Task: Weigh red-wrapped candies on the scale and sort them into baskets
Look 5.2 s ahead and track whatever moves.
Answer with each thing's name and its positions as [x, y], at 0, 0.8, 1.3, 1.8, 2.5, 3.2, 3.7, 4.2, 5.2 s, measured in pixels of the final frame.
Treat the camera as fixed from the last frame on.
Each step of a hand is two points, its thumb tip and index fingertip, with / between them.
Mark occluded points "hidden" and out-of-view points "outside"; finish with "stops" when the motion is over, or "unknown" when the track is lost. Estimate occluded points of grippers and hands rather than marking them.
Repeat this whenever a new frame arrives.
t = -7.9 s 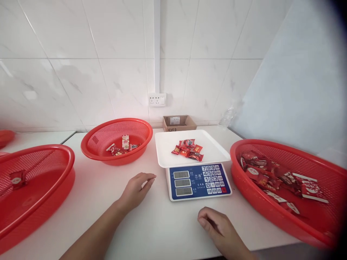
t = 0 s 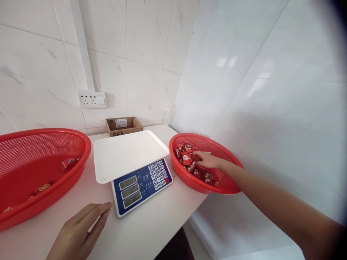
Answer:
small red candy with dark print: hidden hidden [176, 136] [121, 162] stops
red candy packet with white edges: hidden [200, 153] [181, 142] [147, 145] hidden hidden hidden hidden hidden
left hand: [106, 218]/[110, 209] [106, 217]/[111, 208] [106, 216]/[114, 208] [100, 213]/[111, 207] [106, 214]/[114, 208] [103, 214]/[114, 209] [104, 214]/[113, 208] stops

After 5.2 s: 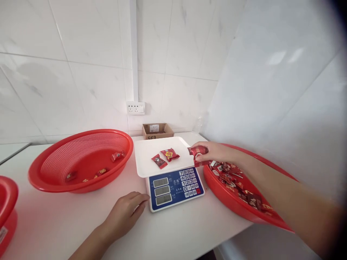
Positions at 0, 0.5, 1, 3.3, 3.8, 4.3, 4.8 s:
red and white candy packet: [198, 151] [189, 148] [172, 159] stops
red candy packet with white logo: hidden [191, 139] [179, 140] [170, 153] stops
small dark red candy: [198, 162] [186, 162] [186, 162] hidden hidden hidden hidden
orange-red candy: hidden hidden hidden hidden hidden [204, 151] [166, 168]
right hand: [197, 160]/[191, 152] [185, 142]/[187, 141] [179, 136]/[179, 138] unknown

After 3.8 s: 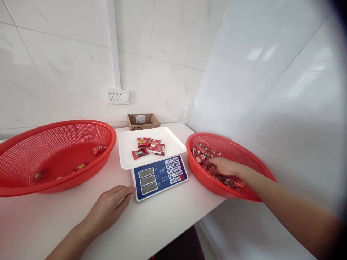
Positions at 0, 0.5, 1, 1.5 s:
orange-red candy: hidden [188, 140] [150, 158] [150, 158]

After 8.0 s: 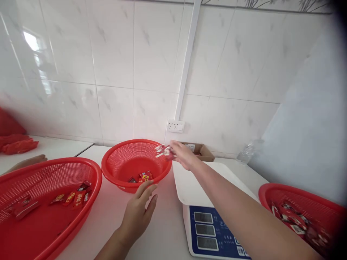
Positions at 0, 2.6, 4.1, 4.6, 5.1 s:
dark red candy packet with white logo: hidden [313, 204] [224, 191] stops
red candy with white lettering: hidden hidden hidden [344, 230] [278, 201]
right hand: [172, 142]/[169, 142] [304, 208]/[300, 203] [308, 241]/[291, 217] [335, 239]/[336, 241] unknown

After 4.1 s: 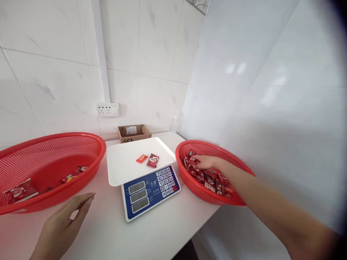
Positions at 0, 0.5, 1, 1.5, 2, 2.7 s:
bright red candy packet: hidden hidden hidden [131, 163] [131, 163] [144, 166]
red candy with white lettering: hidden [205, 156] [180, 154] [148, 151] [144, 151] [143, 150]
right hand: [195, 169]/[190, 160] [203, 162]/[203, 163] unknown

